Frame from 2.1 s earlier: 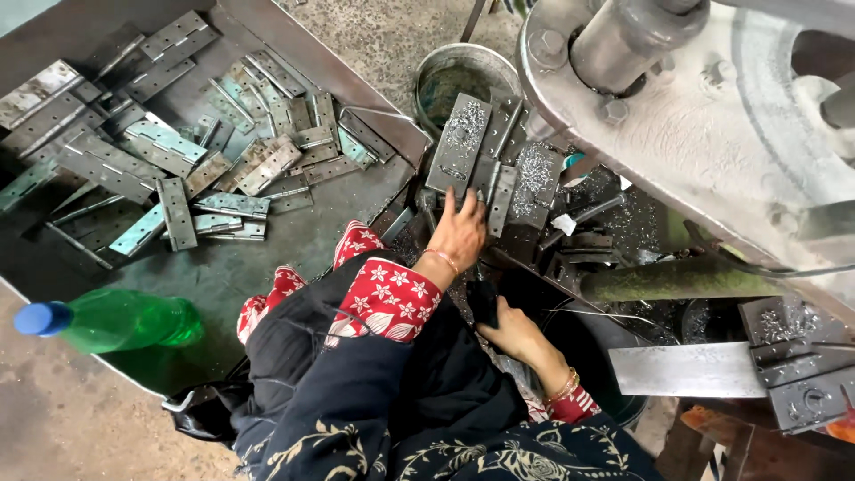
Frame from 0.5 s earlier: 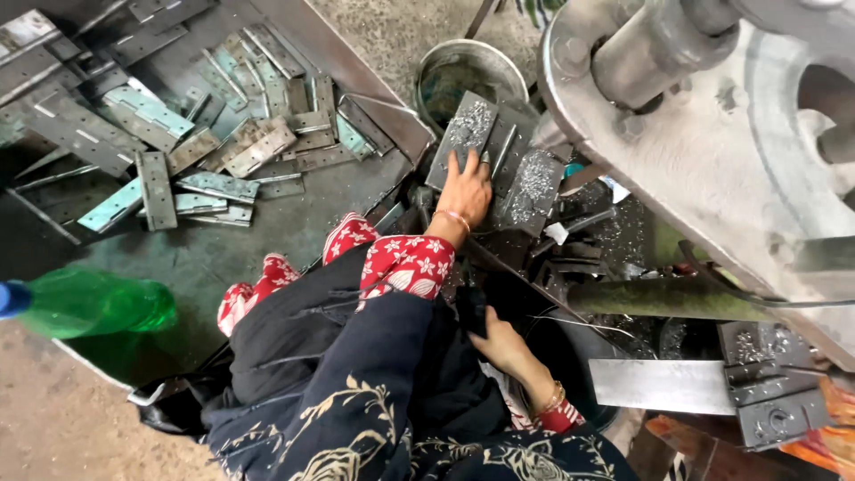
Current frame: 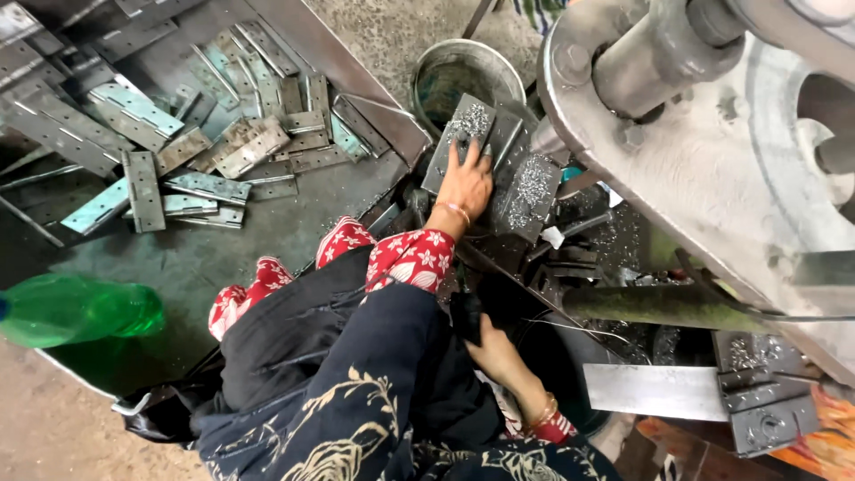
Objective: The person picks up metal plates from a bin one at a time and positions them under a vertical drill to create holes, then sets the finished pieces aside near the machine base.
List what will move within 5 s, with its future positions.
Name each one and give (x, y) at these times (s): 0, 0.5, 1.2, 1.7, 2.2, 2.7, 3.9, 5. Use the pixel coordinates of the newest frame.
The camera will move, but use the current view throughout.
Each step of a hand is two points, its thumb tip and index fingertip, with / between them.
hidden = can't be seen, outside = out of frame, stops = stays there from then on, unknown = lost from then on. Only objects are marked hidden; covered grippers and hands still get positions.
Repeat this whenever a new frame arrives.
dark steel hinge: (504, 147) (506, 138) (480, 205) (510, 238) (477, 206) (483, 191) (494, 161) (503, 137)
left hand: (486, 186)/(484, 176) (488, 174)/(484, 163) (459, 244)/(460, 227) (483, 227)/(480, 221) (450, 213)/(465, 179) (460, 231)/(464, 216) (478, 201)/(475, 194) (472, 180)/(474, 168)
right hand: (469, 345)/(482, 318) (451, 346)/(470, 318) (459, 331)/(480, 312) (520, 267)/(536, 242) (484, 251)/(488, 231) (467, 326)/(489, 308) (465, 346)/(478, 325) (463, 335)/(472, 321)

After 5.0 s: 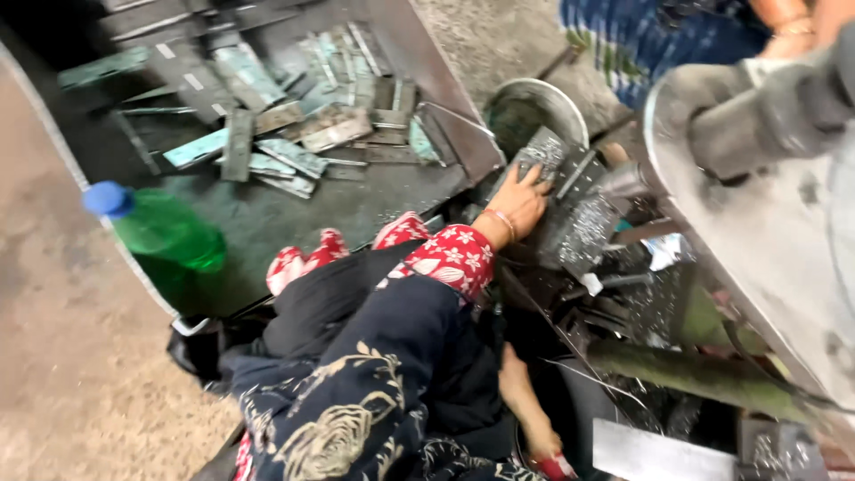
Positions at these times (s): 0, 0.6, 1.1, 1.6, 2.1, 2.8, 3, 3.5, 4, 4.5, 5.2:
dark steel hinge: (574, 174) (571, 173) (571, 173) (571, 173) (571, 173) (573, 154) (572, 154) (593, 160) hidden hidden hidden
worn steel hinge: (335, 131) (330, 127) (391, 146) (557, 224) (548, 228) (546, 205) (545, 204) (553, 211) (552, 199) (551, 202) (557, 196)
black wrapped lever handle: hidden (509, 333) (509, 324) (511, 325) (505, 325) (489, 328) (485, 329) hidden hidden hidden hidden
left hand: (534, 208)/(537, 197) (330, 154)/(332, 138) (373, 158)/(374, 134) (521, 259)/(529, 238) (514, 274)/(517, 262) (511, 247)/(514, 235) (511, 247)/(515, 233) (520, 247)/(518, 234) (525, 239)/(524, 225) stops
right hand: (485, 354)/(495, 343) (501, 352)/(512, 342) (500, 340)/(511, 335) (499, 347)/(519, 333) (495, 348)/(518, 332) (474, 360)/(491, 334) (483, 357)/(500, 340) (476, 365)/(497, 341) (472, 362)/(489, 340) (473, 350)/(480, 332) (472, 348)/(481, 330)

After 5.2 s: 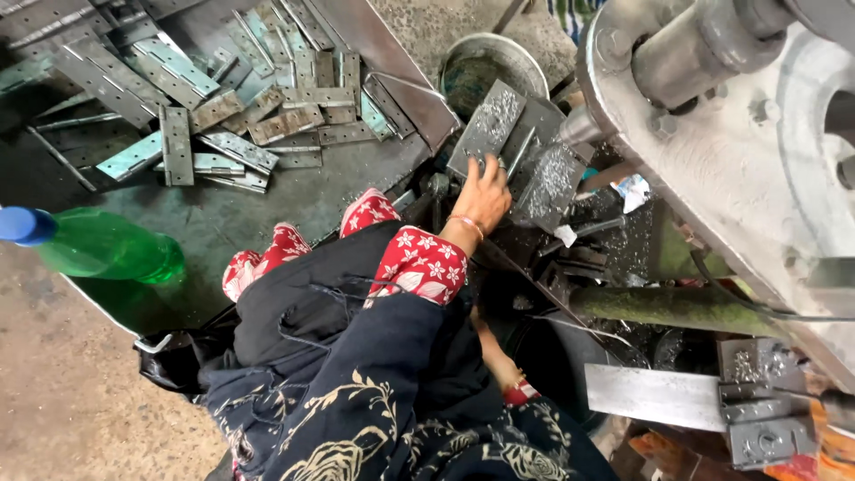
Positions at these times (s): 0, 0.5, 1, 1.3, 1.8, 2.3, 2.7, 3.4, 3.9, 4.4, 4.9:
worn steel hinge: (518, 156) (531, 150) (534, 135) (537, 138) (509, 189) (514, 209) (536, 219) (504, 180) (507, 171) (510, 156) (515, 146)
left hand: (499, 201)/(497, 190) (507, 189)/(505, 179) (509, 173)/(504, 162) (511, 176)/(508, 165) (479, 234)/(479, 220) (498, 217)/(503, 200) (507, 191)/(512, 177) (475, 220)/(484, 202) (485, 215)/(484, 204) (489, 199)/(487, 188) (496, 185)/(494, 175)
right hand: (458, 320)/(465, 300) (457, 326)/(470, 302) (453, 340)/(460, 319) (460, 335)/(469, 313) (475, 319)/(484, 305) (509, 293)/(519, 287) (557, 244)/(569, 233) (494, 275)/(508, 254) (452, 332)/(472, 304) (453, 332)/(467, 313) (460, 337)/(466, 324)

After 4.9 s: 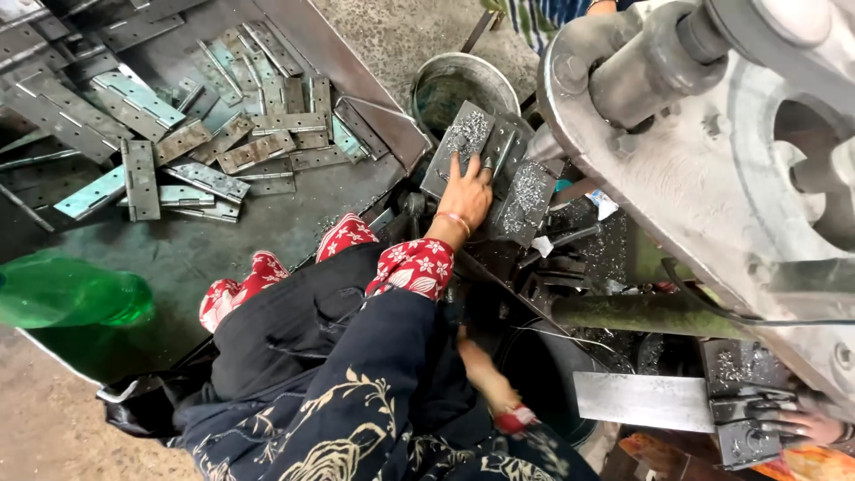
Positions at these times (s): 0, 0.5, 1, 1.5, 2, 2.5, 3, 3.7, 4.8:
worn steel hinge: (501, 158) (514, 149) (515, 140) (515, 140) (515, 140) (515, 140) (515, 140) (517, 128) (514, 112)
rusty steel hinge: (256, 152) (256, 152) (256, 152) (293, 118) stops
dark steel hinge: hidden hidden hidden hidden (300, 163) (314, 163) (436, 162) (489, 186) (489, 167)
left hand: (485, 196)/(483, 187) (493, 195)/(490, 184) (413, 170)/(415, 150) (267, 173)/(270, 158) (271, 180)/(279, 158) (292, 181)/(299, 168) (418, 177)/(421, 146) (465, 223)/(472, 210) (472, 221)/(471, 209)
right hand: (458, 347)/(464, 334) (464, 352)/(474, 333) (473, 333)/(483, 318) (483, 334)/(490, 316) (481, 335)/(488, 321) (479, 332)/(487, 319) (475, 329)/(491, 316) (464, 331)/(486, 318) (447, 331)/(464, 307)

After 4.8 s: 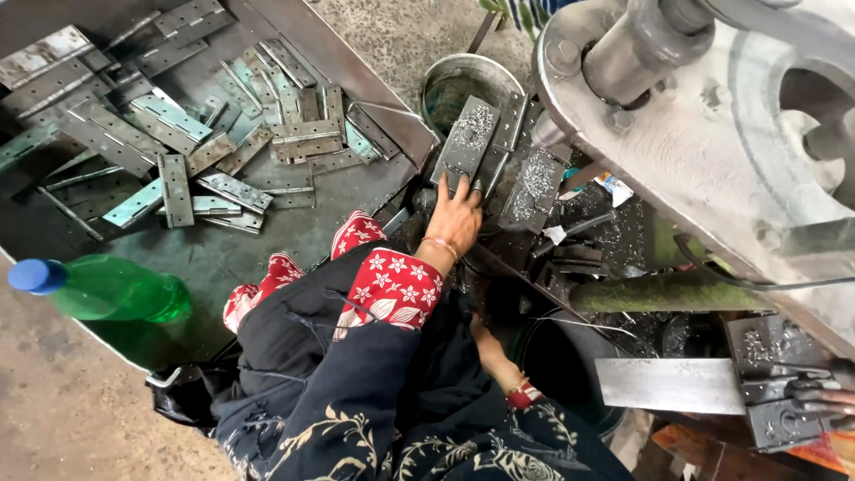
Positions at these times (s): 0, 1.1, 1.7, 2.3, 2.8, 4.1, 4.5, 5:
dark steel hinge: (490, 171) (505, 153) (511, 141) (513, 147) (505, 151) (511, 244) (533, 220) (490, 191)
left hand: (476, 223)/(475, 213) (489, 203)/(486, 191) (491, 183)/(487, 170) (491, 188)/(487, 177) (483, 190)/(480, 184) (500, 241)/(499, 228) (494, 202)/(501, 181) (474, 232)/(479, 203)
right hand: (460, 334)/(475, 310) (459, 347)/(468, 326) (460, 346)/(472, 316) (458, 352)/(464, 333) (472, 338)/(483, 322) (512, 288)/(530, 263) (558, 251)/(567, 245) (487, 243)/(495, 214)

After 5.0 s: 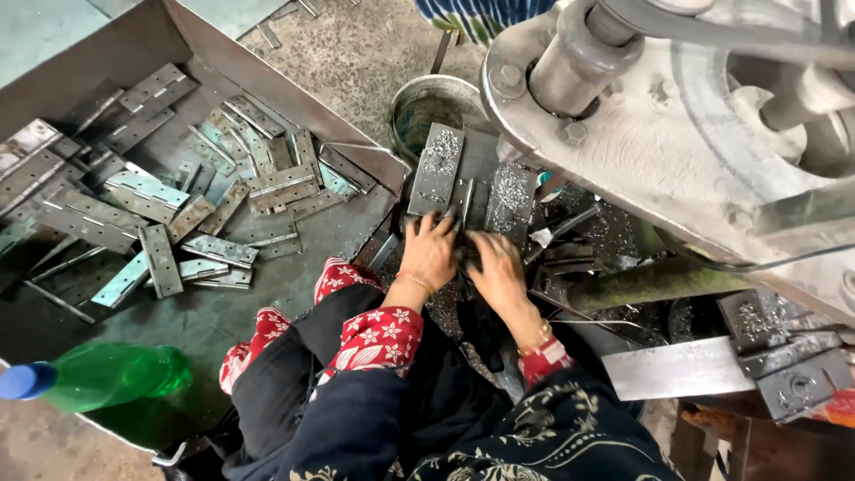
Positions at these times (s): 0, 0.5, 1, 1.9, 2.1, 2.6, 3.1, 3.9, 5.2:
dark steel hinge: (466, 211) (468, 209) (466, 204) (466, 197) (463, 188) (470, 176) (474, 165) (481, 165) (481, 165)
pale blue steel hinge: (220, 251) (220, 251) (220, 251) (220, 251) (220, 251) (220, 251) (220, 251) (215, 254) (468, 236)
left hand: (455, 255)/(455, 226) (454, 245)/(459, 227) (455, 241)/(454, 230) (457, 234)/(456, 223) (456, 230)/(454, 222) (466, 229)/(462, 219) (463, 213)/(459, 196) (258, 267)/(268, 250) (454, 259)/(474, 251)
right hand: (470, 265)/(472, 235) (475, 362)/(489, 330) (473, 354)/(490, 331) (460, 360)/(466, 340) (471, 363)/(480, 335) (471, 358)/(478, 336) (473, 360)/(476, 343) (498, 352)/(500, 327) (489, 341)/(488, 327)

